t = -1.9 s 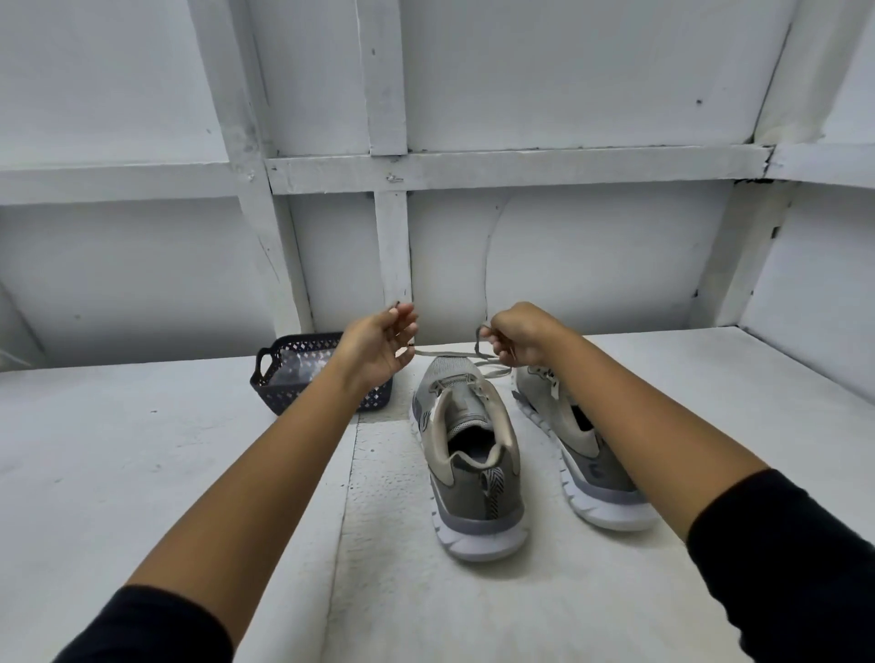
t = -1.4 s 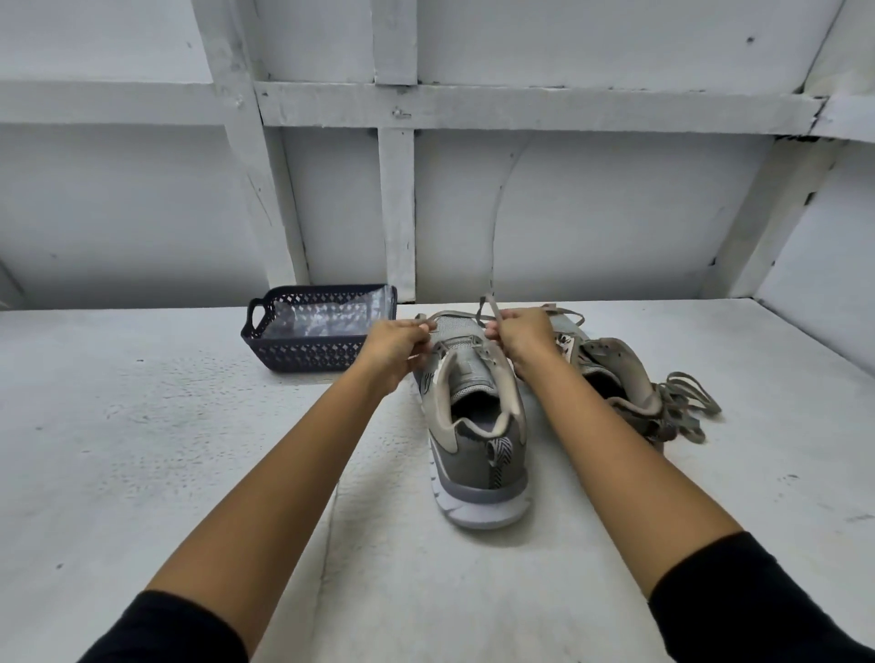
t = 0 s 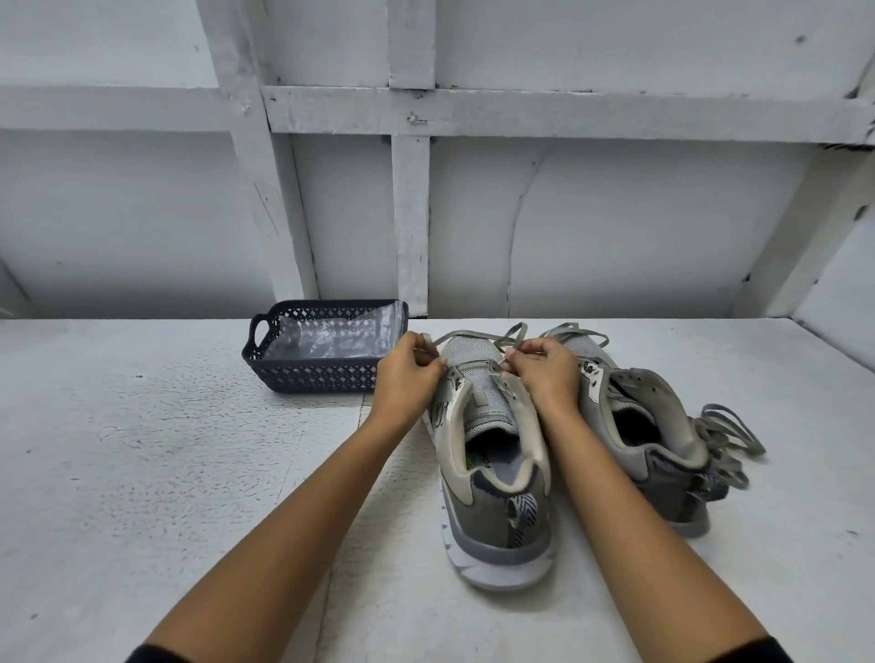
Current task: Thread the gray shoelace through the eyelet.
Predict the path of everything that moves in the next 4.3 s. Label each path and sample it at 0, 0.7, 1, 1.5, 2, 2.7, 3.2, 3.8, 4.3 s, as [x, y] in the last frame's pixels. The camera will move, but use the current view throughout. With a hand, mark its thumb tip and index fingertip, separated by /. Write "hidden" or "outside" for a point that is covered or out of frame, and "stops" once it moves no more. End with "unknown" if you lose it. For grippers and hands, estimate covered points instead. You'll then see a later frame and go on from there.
gray shoelace: [476, 335] [478, 335] [477, 335] [476, 339] [453, 340] [444, 346] [455, 339] [468, 330] [494, 292]
left hand: [443, 358]/[438, 352] [450, 359]/[451, 376] [462, 349]/[453, 388] [458, 362]/[451, 378] [454, 366]/[448, 381] [446, 369]/[452, 384] [439, 366]/[445, 385] [478, 374]/[459, 383] [482, 363]/[453, 377]
right hand: [511, 354]/[516, 352] [504, 351]/[511, 354] [492, 358]/[495, 360] [500, 364]/[494, 365] [491, 365]/[482, 359] [461, 365]/[463, 365] [471, 360]/[469, 361] [480, 291]/[483, 297] [504, 219]/[502, 232]

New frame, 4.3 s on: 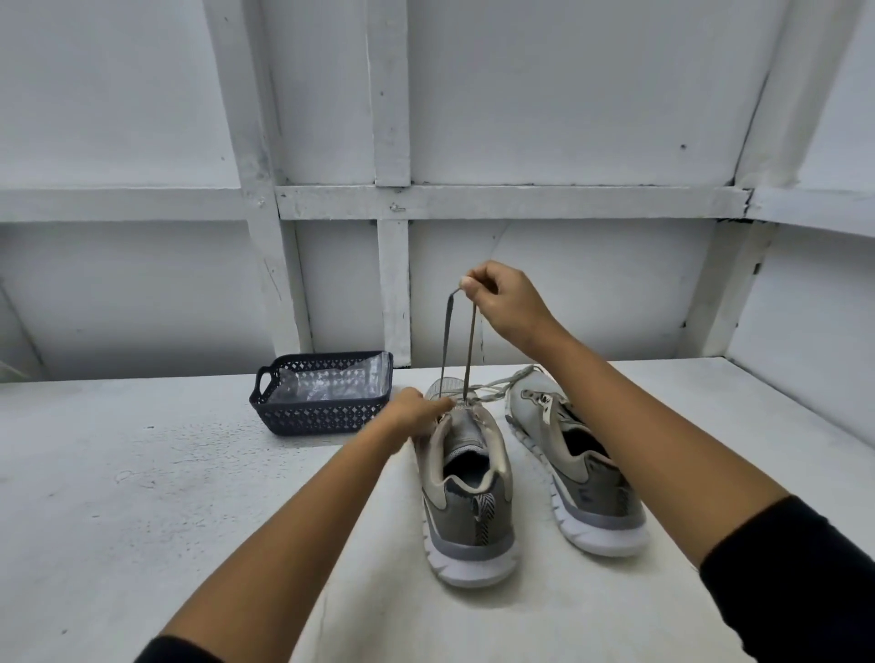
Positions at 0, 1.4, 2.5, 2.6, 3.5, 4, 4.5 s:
gray shoelace: [459, 335] [460, 348] [463, 321] [464, 310] [453, 351] [454, 385] [460, 344]
left hand: [455, 396]/[432, 412] [467, 304]/[472, 302] [497, 406]/[437, 381] [497, 405]/[437, 379] [454, 336]/[461, 335] [466, 372]/[453, 335] [494, 407]/[439, 381]
right hand: [464, 279]/[463, 289] [470, 296]/[463, 284] [462, 247]/[457, 253] [466, 230]/[462, 233] [479, 300]/[463, 300] [451, 369]/[447, 387] [441, 297]/[437, 306]

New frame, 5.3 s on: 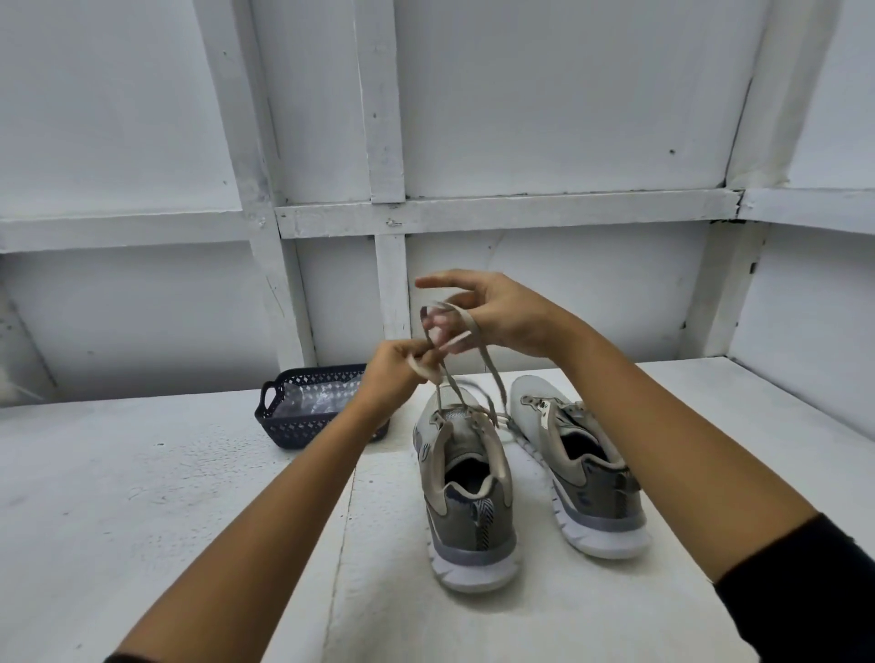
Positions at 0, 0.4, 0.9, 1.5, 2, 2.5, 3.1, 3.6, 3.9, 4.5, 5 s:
gray shoelace: [462, 353] [452, 394] [460, 389] [464, 340] [460, 389] [468, 445] [469, 438] [473, 438] [471, 437] [473, 384] [459, 351]
left hand: [446, 349]/[452, 359] [457, 370]/[462, 364] [496, 426]/[440, 406] [457, 384]/[422, 370] [445, 361]/[451, 351] [437, 384]/[453, 389] [463, 397]/[463, 401] [471, 396]/[463, 401] [476, 398]/[464, 406] [431, 337]/[455, 373] [469, 339]/[477, 349]
right hand: [436, 323]/[417, 292] [445, 377]/[448, 400] [440, 357]/[433, 367] [431, 289]/[421, 300] [461, 381]/[445, 369] [457, 415]/[444, 413] [466, 421]/[451, 414] [462, 419]/[454, 429] [458, 414]/[458, 438] [452, 335]/[453, 345] [442, 286]/[447, 305]

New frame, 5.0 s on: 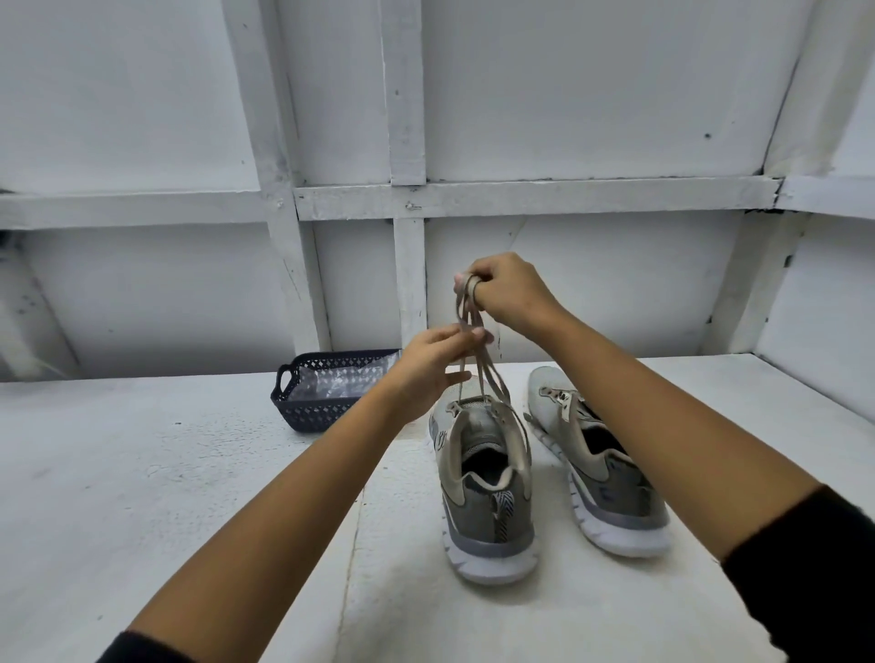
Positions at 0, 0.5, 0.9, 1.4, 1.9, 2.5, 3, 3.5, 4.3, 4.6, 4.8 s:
gray shoelace: [476, 342] [458, 334] [447, 394] [419, 416] [432, 357] [492, 397] [496, 387] [474, 397] [464, 419] [473, 415] [472, 415]
left hand: [487, 329]/[495, 339] [371, 456]/[362, 464] [425, 333]/[436, 370] [396, 345]/[388, 348] [439, 254]/[450, 247] [494, 348]/[504, 352] [508, 355]/[519, 362] [493, 325]/[499, 324] [476, 417]/[474, 416] [478, 420]/[484, 420] [482, 418]/[488, 419]
right hand: [460, 272]/[464, 292] [477, 271]/[473, 289] [426, 313]/[425, 325] [424, 396]/[389, 395] [406, 375]/[401, 379] [550, 284]/[528, 291] [517, 292]/[504, 308] [493, 383]/[476, 378] [494, 397]/[500, 402] stops

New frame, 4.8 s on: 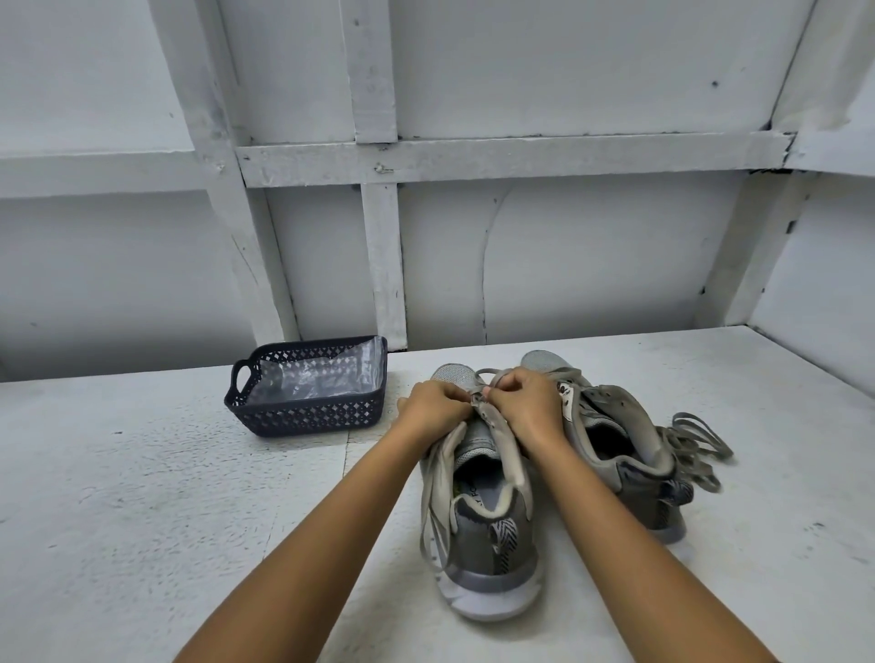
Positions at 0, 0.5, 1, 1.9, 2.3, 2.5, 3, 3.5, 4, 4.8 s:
gray shoelace: [465, 407] [469, 404] [468, 401] [473, 400] [438, 388] [406, 400] [425, 447] [421, 446] [421, 442] [408, 449]
left hand: [476, 411]/[482, 411] [482, 407]/[490, 403] [453, 383]/[456, 391] [468, 397]/[449, 405] [391, 325]/[395, 337] [337, 329]/[333, 330] [472, 405]/[447, 408] [461, 391]/[451, 406] [460, 371]/[486, 387] [407, 369]/[407, 394]
right hand: [485, 391]/[492, 397] [480, 387]/[480, 400] [485, 405]/[477, 419] [489, 404]/[487, 429] [490, 405]/[487, 432] [490, 407]/[488, 435] [490, 409]/[496, 441] [493, 406]/[492, 429] [474, 400]/[473, 367] [513, 430]/[474, 458]

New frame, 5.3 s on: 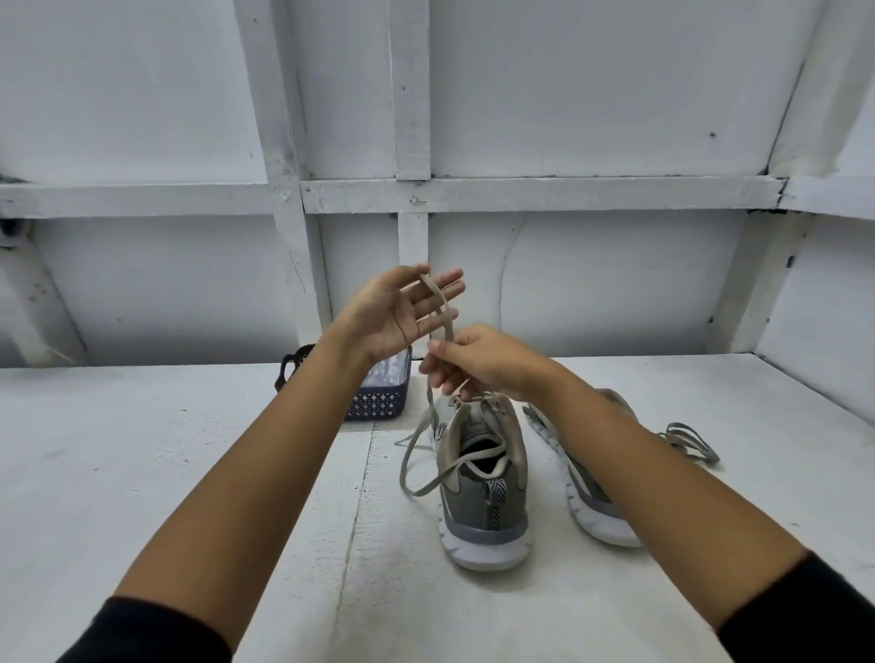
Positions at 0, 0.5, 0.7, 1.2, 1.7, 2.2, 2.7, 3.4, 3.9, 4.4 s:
gray shoelace: [435, 390] [429, 359] [423, 362] [422, 414] [446, 404] [449, 404] [439, 392] [474, 397] [472, 394] [478, 400]
left hand: [422, 267]/[435, 273] [429, 363]/[444, 368] [421, 378]/[433, 385] [421, 394]/[428, 393] [442, 397]/[437, 399] [449, 396]/[445, 400] [478, 386]/[476, 396] [459, 390]/[479, 407] [457, 389]/[481, 394] [459, 390]/[482, 396]
right hand: [428, 342]/[422, 372] [468, 247]/[450, 268] [460, 243]/[443, 261] [444, 372]/[449, 382] [473, 401]/[474, 409] [472, 401]/[460, 401] [464, 398]/[470, 405] [497, 342]/[497, 358] [470, 385]/[475, 394] [474, 394]/[487, 405]

